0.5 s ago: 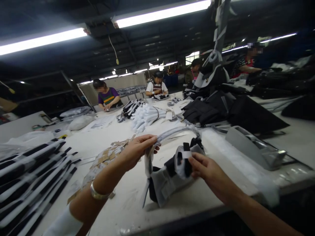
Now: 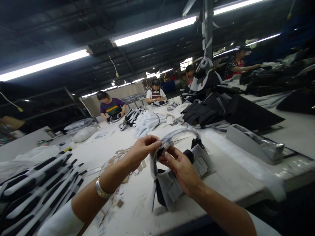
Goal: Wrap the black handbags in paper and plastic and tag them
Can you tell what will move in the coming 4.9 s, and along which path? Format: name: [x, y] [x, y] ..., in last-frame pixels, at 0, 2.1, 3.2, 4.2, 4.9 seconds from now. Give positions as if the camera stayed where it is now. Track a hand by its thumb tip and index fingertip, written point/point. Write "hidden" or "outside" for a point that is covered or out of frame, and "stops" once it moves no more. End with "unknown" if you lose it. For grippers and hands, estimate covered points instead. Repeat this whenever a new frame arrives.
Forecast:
paper-wrapped black handbag: [177, 178] hidden [187, 174] [192, 173] [187, 176]
rolled strap in plastic: [164, 155] hidden [177, 148] [182, 148] [184, 151]
cardboard band strip: hidden [255, 134] [192, 161] [193, 156] [195, 158]
right hand: [165, 151]/[162, 146] [263, 140]/[260, 141] [192, 163]/[186, 164] [187, 148]/[180, 152] [188, 142]/[178, 145]

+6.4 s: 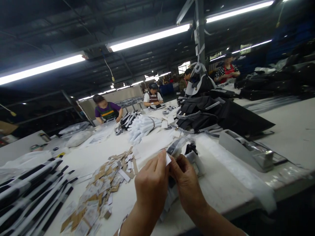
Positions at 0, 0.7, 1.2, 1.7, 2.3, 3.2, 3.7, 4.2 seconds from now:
rolled strap in plastic: [175, 154] [174, 164] [169, 163] [170, 160] [170, 159] [174, 166] [172, 167] [172, 164]
left hand: [168, 163]/[167, 150] [170, 164]/[171, 152] [168, 157]/[165, 152] [169, 156]/[165, 152] [169, 157]/[164, 152] [171, 164]/[171, 159] [171, 166]/[170, 162] [170, 160]/[170, 159]
right hand: [170, 159]/[170, 161] [173, 162]/[171, 161] [220, 143]/[217, 141] [250, 142]/[253, 147] [271, 163]/[277, 168] [171, 163]/[175, 172] [170, 165]/[176, 171] [176, 162]/[182, 175]

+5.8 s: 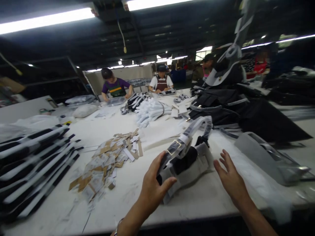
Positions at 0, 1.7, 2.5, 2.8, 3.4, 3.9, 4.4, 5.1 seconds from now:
hang tag with string: hidden hidden [95, 133] [121, 118] [168, 119] [184, 113] [185, 129] [225, 168]
left hand: [174, 176]/[164, 152] [103, 145]/[100, 143] [92, 126]/[91, 126] [115, 111]/[116, 115] [155, 104]/[152, 112] [161, 104]/[158, 112] [164, 87]/[159, 100] [202, 114]/[195, 122]

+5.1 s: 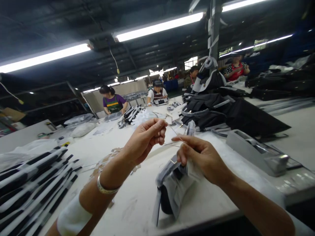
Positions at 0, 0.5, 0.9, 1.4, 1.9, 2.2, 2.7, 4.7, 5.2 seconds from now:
paper-wrapped black handbag: [176, 184] [176, 184] [176, 184] [176, 184] [176, 184] [176, 184] [176, 184] hidden [121, 125]
hang tag with string: [192, 164] [203, 211] [192, 207] [193, 208] [197, 192] [175, 170] [164, 176] hidden hidden
left hand: [168, 123]/[167, 129] [164, 165]/[166, 165] [170, 176]/[177, 173] [165, 167]/[163, 168] [151, 168]/[156, 165] [164, 172]/[168, 165] [166, 181]/[169, 171] unknown
right hand: [178, 145]/[171, 141] [181, 179]/[177, 181] [168, 181]/[164, 169] [171, 183]/[167, 170] [185, 185]/[184, 183] [172, 173]/[172, 166] [169, 174]/[164, 152] [175, 156]/[169, 153] unknown

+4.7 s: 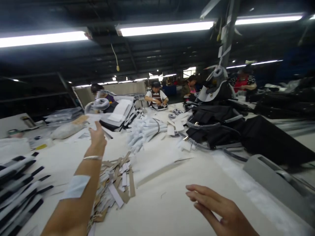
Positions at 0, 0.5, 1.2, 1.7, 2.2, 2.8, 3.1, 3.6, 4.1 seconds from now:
black handbag with gold clasp: [214, 119] [214, 119] [220, 125] [251, 121] outside outside outside outside outside

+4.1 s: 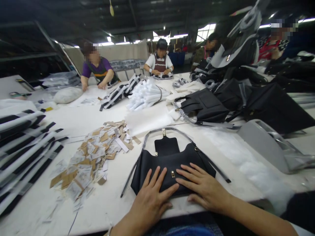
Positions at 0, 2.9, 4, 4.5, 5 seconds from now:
white wrapping paper sheet: [150, 120] [156, 106] [161, 124] [158, 143] [162, 170]
left hand: [167, 202]/[179, 184] [166, 187]/[175, 180] [157, 188]/[175, 180] [161, 189]/[175, 180] [163, 197]/[168, 187]
right hand: [189, 199]/[176, 179] [176, 111]/[173, 110] [187, 124]/[181, 120] [188, 172]/[180, 170] [194, 183]/[173, 172]

